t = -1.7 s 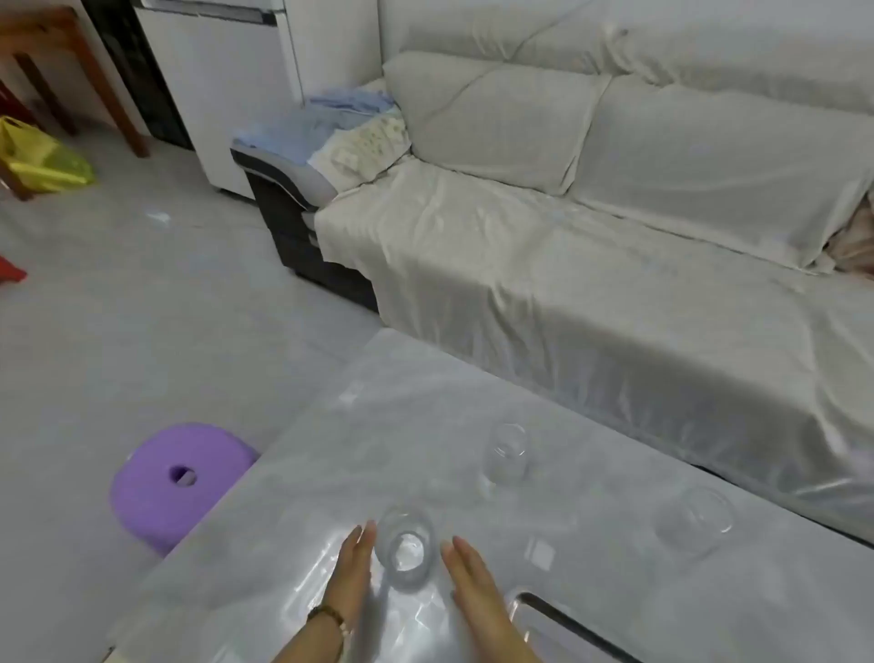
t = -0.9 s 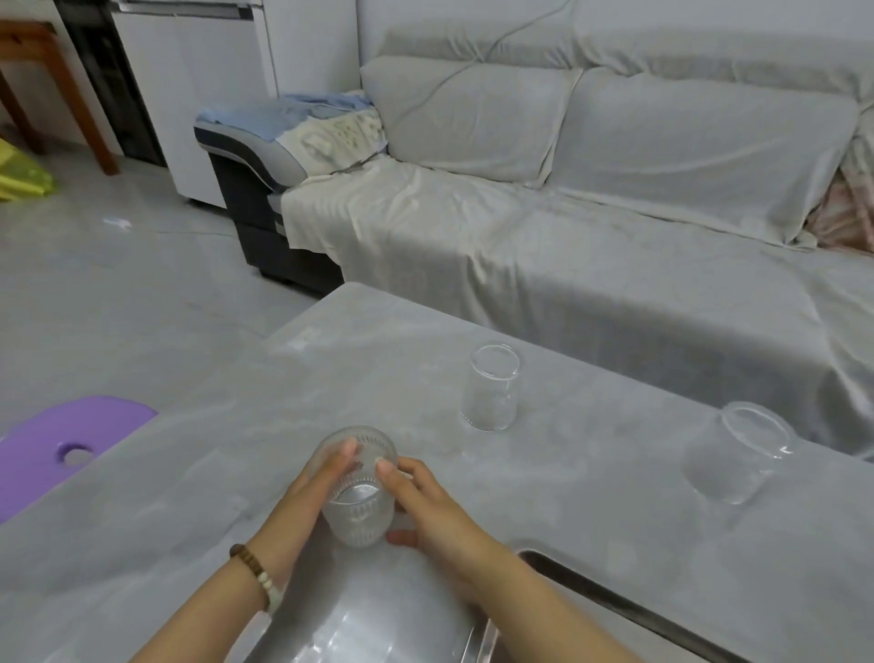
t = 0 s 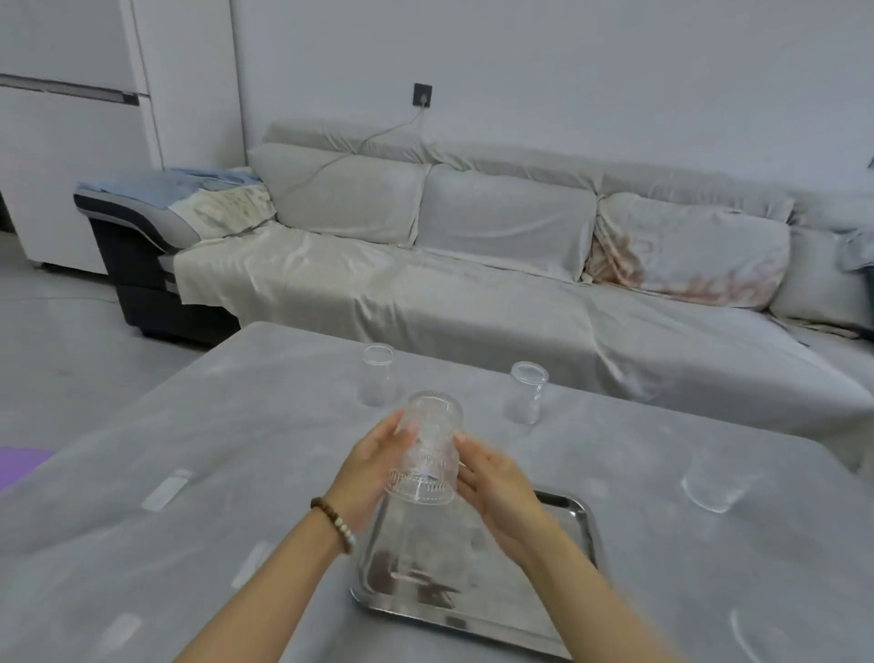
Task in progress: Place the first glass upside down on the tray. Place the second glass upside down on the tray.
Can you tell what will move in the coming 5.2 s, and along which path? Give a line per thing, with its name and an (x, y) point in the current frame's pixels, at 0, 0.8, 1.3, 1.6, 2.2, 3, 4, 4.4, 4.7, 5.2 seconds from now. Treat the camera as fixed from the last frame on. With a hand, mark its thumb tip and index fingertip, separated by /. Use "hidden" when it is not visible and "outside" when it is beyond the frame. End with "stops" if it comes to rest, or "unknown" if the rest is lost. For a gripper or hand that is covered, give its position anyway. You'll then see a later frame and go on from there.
clear ribbed glass: (426, 448) (564, 501) stops
clear ribbed glass: (377, 375) (377, 375) (377, 375) (377, 375) (377, 375) (377, 375) (470, 390) (567, 511) (573, 556) (568, 572)
left hand: (417, 426)/(423, 417) (561, 463)/(564, 454) (554, 476)/(558, 462) (561, 482)/(558, 463) (413, 425)/(409, 413) (355, 361)/(361, 361) (459, 399)/(456, 362) (565, 497)/(563, 471) (576, 538)/(580, 520) (578, 560)/(560, 526)
right hand: (452, 437)/(430, 434) (590, 489)/(587, 479) (585, 501)/(585, 475) (582, 502)/(579, 475) (512, 417)/(517, 393) (383, 367)/(389, 363) (487, 397)/(492, 356) (588, 537)/(598, 474) (588, 580)/(605, 519) (585, 599)/(601, 532)

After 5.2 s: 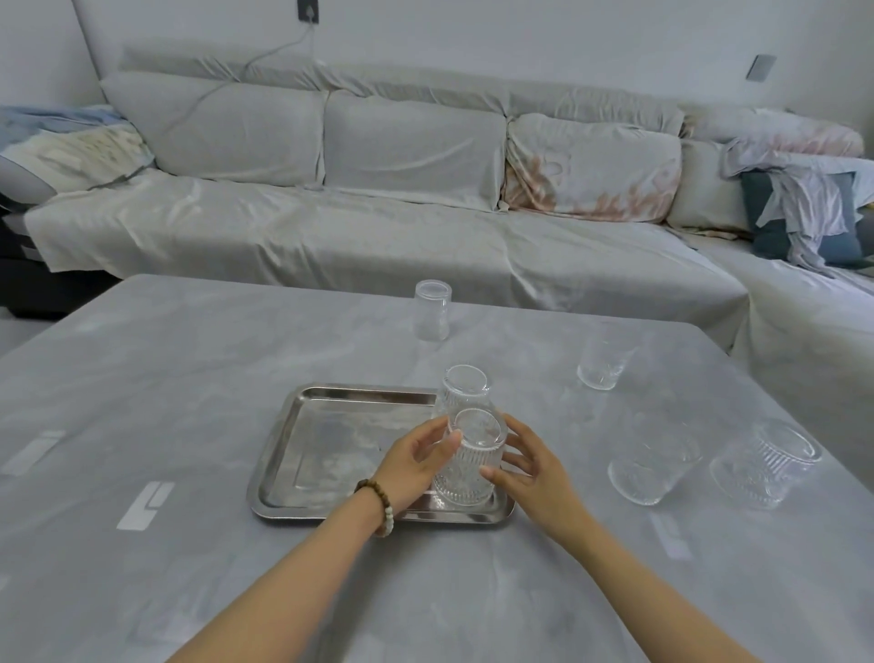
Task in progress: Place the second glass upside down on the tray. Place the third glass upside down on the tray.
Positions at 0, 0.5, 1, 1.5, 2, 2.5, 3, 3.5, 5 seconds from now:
clear ribbed glass: (432, 310) (432, 310) (432, 310) (431, 308) (432, 304) (410, 298) (387, 379) (403, 397) (409, 408)
left hand: (464, 436)/(458, 417) (454, 437)/(454, 423) (405, 325)/(407, 329) (419, 292)/(412, 301) (425, 291)/(421, 287) (420, 287)/(420, 269) (402, 370)/(391, 340) (421, 393)/(401, 361) (487, 357)/(469, 327)
right hand: (477, 472)/(491, 414) (475, 474)/(495, 412) (495, 337)/(497, 325) (452, 296)/(457, 300) (441, 296)/(444, 284) (432, 287)/(422, 269) (441, 378)/(434, 356) (441, 405)/(439, 372) (569, 405)/(567, 361)

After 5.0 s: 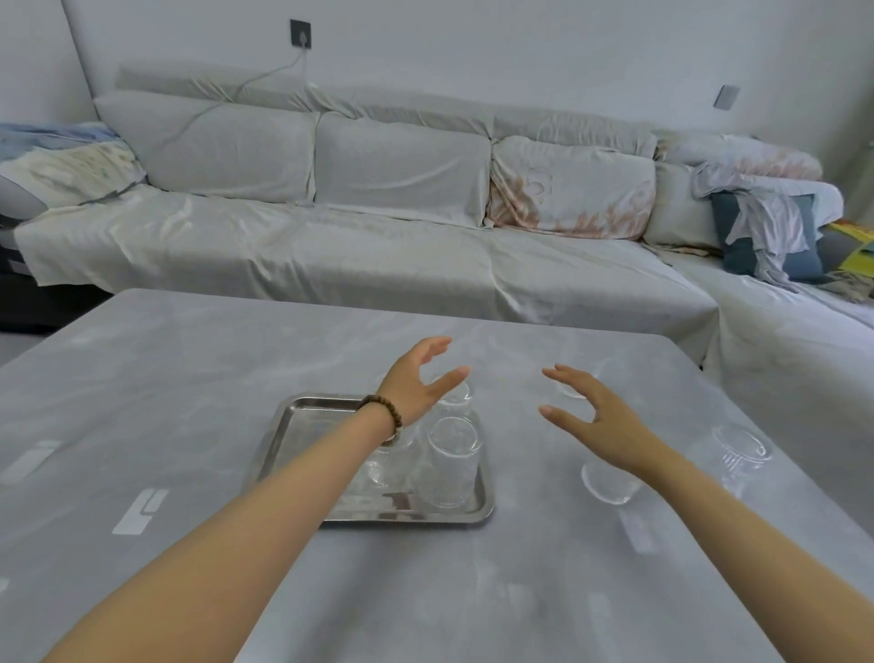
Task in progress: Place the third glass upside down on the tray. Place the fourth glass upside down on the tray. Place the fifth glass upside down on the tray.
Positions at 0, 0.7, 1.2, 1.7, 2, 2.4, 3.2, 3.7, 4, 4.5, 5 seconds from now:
clear ribbed glass: (617, 469) (620, 462) (579, 414) (429, 360) (371, 376) (364, 434) (386, 458) stops
clear ribbed glass: (727, 459) (727, 459) (727, 459) (727, 459) (727, 459) (727, 459) (727, 459) (727, 459) (727, 459) (727, 459) (697, 461)
left hand: (466, 367)/(450, 339) (591, 453)/(565, 422) (571, 400)/(564, 410) (419, 349)/(417, 346) (371, 364)/(344, 338) (386, 433)/(356, 382) (408, 460)/(388, 400) (418, 407)/(399, 358) (526, 392)/(499, 342) (664, 457)/(616, 401) (685, 465)/(638, 411)
right hand: (540, 410)/(539, 370) (610, 459)/(618, 419) (623, 395)/(631, 368) (461, 380)/(470, 335) (425, 432)/(438, 384) (429, 450)/(428, 418) (430, 451)/(427, 417) (477, 428)/(470, 397) (626, 413)/(624, 375) (714, 452)/(735, 415) (695, 448)/(697, 424)

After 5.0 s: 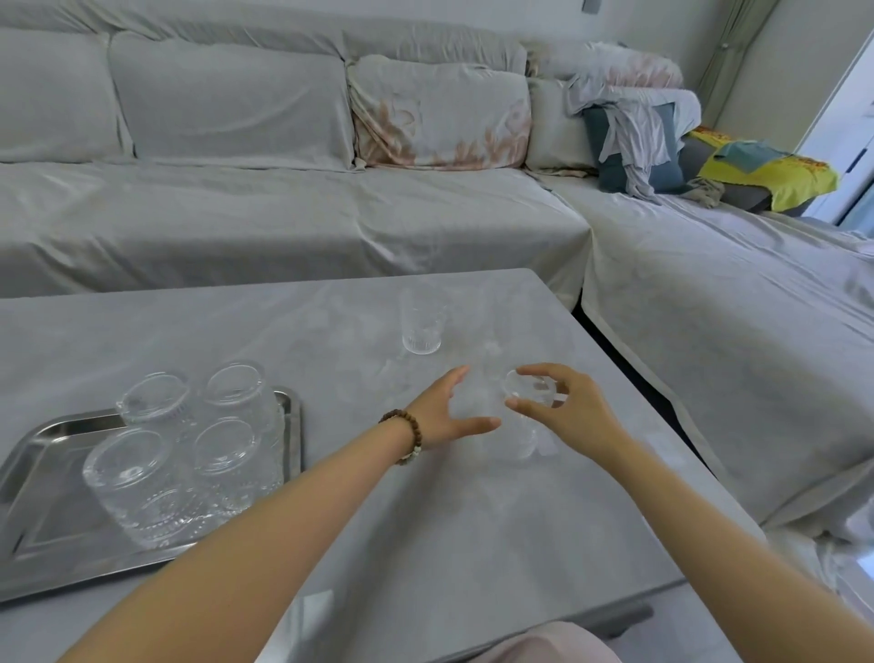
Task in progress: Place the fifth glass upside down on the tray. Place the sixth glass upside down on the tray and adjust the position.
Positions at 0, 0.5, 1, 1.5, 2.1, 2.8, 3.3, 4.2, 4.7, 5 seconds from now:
clear ribbed glass: (520, 409) (325, 347) (59, 335) (2, 402) (63, 419) (82, 433) (74, 436) (73, 425) stops
left hand: (499, 420)/(468, 364) (345, 374)/(336, 326) (79, 358)/(86, 305) (25, 410)/outside (87, 425)/(51, 387) (105, 447)/(72, 407) (75, 418)/(52, 384) (363, 302)/(345, 289) (439, 306)/(410, 282) (436, 310)/(407, 289)
right hand: (506, 401)/(514, 372) (315, 339)/(315, 307) (85, 302)/(92, 272) (109, 429)/(136, 376) (106, 440)/(136, 388) (106, 440)/(137, 388) (106, 439)/(136, 387) (430, 337)/(456, 310) (437, 345)/(447, 305) (430, 347)/(442, 304)

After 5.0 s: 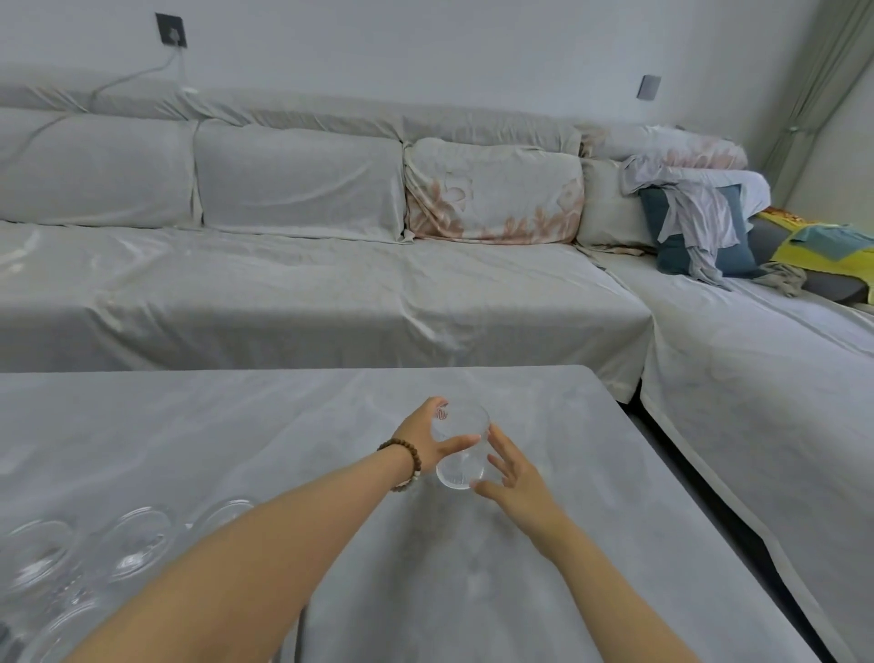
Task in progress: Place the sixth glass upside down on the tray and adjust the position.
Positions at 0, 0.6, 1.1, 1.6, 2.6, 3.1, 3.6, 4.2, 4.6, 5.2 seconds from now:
clear ribbed glass: outside outside outside outside outside outside (212, 662) (202, 661) outside outside
clear ribbed glass: (462, 444) (278, 431) outside outside outside outside outside outside outside outside
left hand: (479, 434)/(446, 398) (200, 393)/(269, 406) outside outside outside outside outside outside outside/(40, 546) outside/(119, 554)
right hand: (470, 482)/(487, 424) (302, 470)/(319, 438) outside outside outside outside/(247, 513) outside/(260, 545) outside/(253, 545) outside/(174, 560) outside/(134, 597)

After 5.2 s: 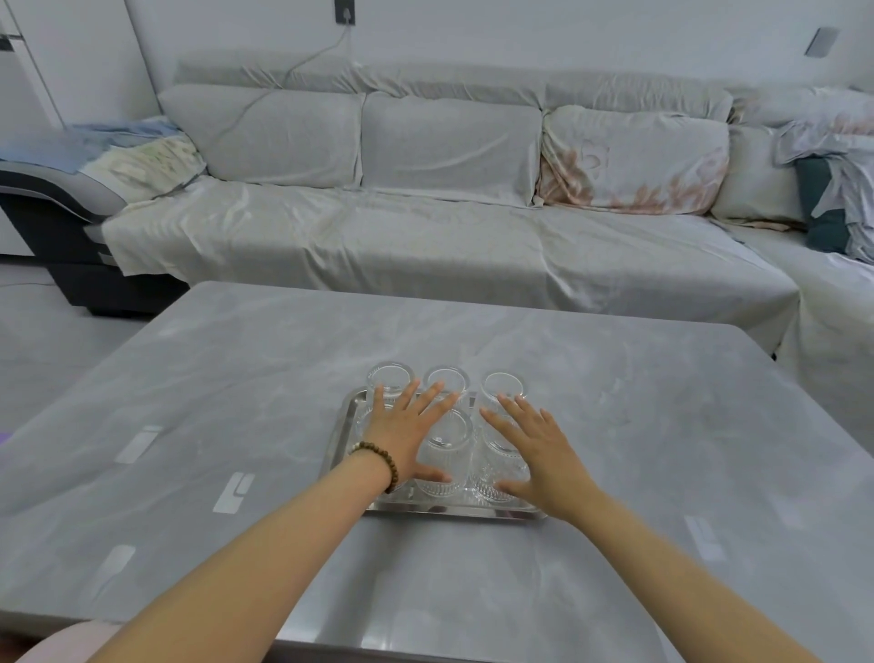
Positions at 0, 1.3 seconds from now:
left hand: (450, 476)/(453, 387) (419, 453)/(391, 371)
right hand: (491, 479)/(482, 405) (478, 466)/(505, 382)

